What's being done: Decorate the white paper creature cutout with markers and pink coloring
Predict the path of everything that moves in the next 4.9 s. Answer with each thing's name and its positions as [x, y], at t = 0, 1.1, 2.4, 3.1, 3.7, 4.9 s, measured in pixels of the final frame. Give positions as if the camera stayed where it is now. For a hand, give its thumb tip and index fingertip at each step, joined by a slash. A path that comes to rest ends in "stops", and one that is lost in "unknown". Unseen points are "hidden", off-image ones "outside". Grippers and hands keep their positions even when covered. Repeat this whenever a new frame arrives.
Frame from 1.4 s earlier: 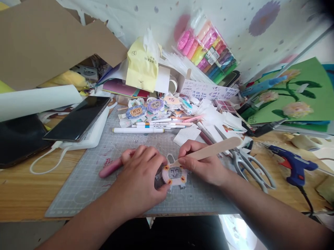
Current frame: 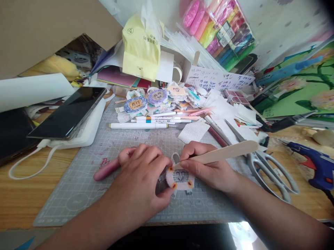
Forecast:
decorated paper creature cutout: [181, 178] [180, 178] [183, 184] [193, 165] [126, 135] [135, 97]
pointed wooden craft stick: [218, 155] [217, 152] [284, 190] [282, 186] [280, 192] [294, 193]
left hand: [168, 183]/[169, 173] [169, 182]/[169, 172] [164, 168]/[167, 161] [191, 153]/[186, 154] [108, 111]/[96, 102] [141, 80]/[141, 74]
right hand: [181, 163]/[185, 167] [183, 161]/[188, 165] [254, 178]/[244, 180] [256, 177]/[246, 179] [248, 178]/[235, 182] [265, 175]/[251, 176]

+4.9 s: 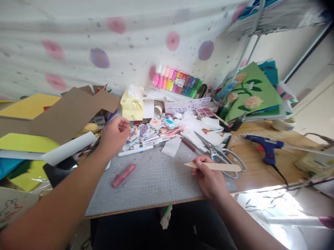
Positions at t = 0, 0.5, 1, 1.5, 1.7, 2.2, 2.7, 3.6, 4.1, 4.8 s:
pointed wooden craft stick: [214, 167] [222, 190] [216, 182] [212, 180] [210, 179] [208, 169] [207, 176] [267, 145] [241, 149] [241, 149]
pink craft knife: [124, 176] [125, 175] [74, 165] [82, 154] [87, 152] stops
white paper square: [172, 146] [172, 146] [172, 146] [172, 146] [172, 146] [172, 146] [172, 146] [174, 144] [183, 148] [207, 122]
left hand: [132, 128]/[132, 125] [121, 184]/[120, 176] [78, 166]/[77, 167] [82, 155]/[78, 162] [84, 153]/[85, 157] [122, 157]/[125, 151] [182, 180]/[180, 171] [173, 153]/[173, 150] [175, 152]/[176, 156] [170, 153]/[171, 157]
right hand: [197, 160]/[197, 164] [201, 183]/[202, 188] [193, 178]/[193, 181] unknown

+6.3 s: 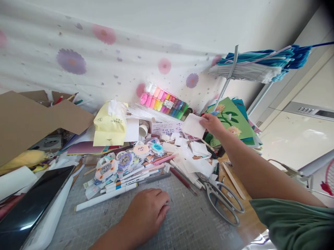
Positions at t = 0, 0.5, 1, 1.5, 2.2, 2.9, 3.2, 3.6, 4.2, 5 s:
white paper square: [200, 149] [200, 149] [198, 148] [192, 139] [146, 177] [169, 174] [162, 184] [161, 181] [157, 186] [161, 183]
thin white paper piece: hidden hidden hidden hidden hidden [163, 191] [146, 179] [149, 183] [150, 172] [174, 159]
white paper scrap: [194, 126] [188, 131] [188, 134] stops
left hand: [164, 207]/[164, 211] [164, 212]/[165, 214] [163, 211]/[164, 213] [166, 196]/[168, 195] [141, 167]/[152, 166] [167, 189]/[167, 178] [158, 176]/[153, 168] [147, 167]/[152, 166] [151, 170]/[153, 169] [148, 167]/[164, 173]
right hand: [197, 123]/[198, 120] [197, 134]/[197, 131] [197, 147]/[197, 145] [194, 138]/[193, 142] [157, 168]/[154, 173] [175, 155]/[175, 161] [168, 160]/[170, 167] [164, 161]/[168, 166] [160, 167]/[166, 168] [164, 162]/[170, 165]

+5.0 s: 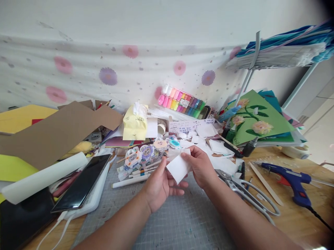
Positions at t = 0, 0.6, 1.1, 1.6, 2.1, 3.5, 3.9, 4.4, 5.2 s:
white paper square: [178, 167] [181, 175] [176, 172] [175, 169] [178, 170] [176, 173] [175, 170] [175, 170] [177, 192]
thin white paper piece: [191, 151] [205, 145] [200, 152] stops
left hand: [167, 156]/[182, 164] [181, 176]/[181, 173] [178, 166]/[180, 166] [177, 166]/[178, 166] [176, 165]/[178, 164] [174, 164]/[175, 163] [174, 162]/[174, 162] [175, 165]/[174, 162] [182, 188]/[179, 186]
right hand: [182, 152]/[187, 155] [209, 138]/[215, 135] [175, 164]/[173, 154] [178, 159]/[176, 154] [177, 160]/[176, 156] [175, 161]/[174, 157] [177, 160]/[176, 155] [183, 159]/[180, 155] [189, 152]/[186, 151]

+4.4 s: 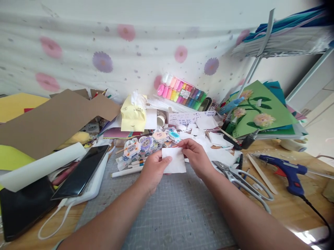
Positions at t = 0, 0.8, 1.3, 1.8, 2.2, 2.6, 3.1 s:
white paper square: [174, 160] [175, 182] [159, 193] [160, 191] [156, 198] [156, 197] [156, 194]
white paper square: hidden [187, 151] [186, 152] [191, 147] [185, 187] stops
left hand: [174, 156]/[173, 154] [181, 178]/[177, 176] [168, 185]/[159, 185] [167, 181]/[164, 180] [166, 185]/[158, 185] [167, 180]/[157, 182] [167, 170]/[164, 172]
right hand: [182, 150]/[179, 146] [188, 144]/[185, 142] [188, 151]/[188, 145] [192, 147]/[190, 136] [184, 182]/[178, 167] [184, 176]/[181, 167] [185, 175]/[182, 172]

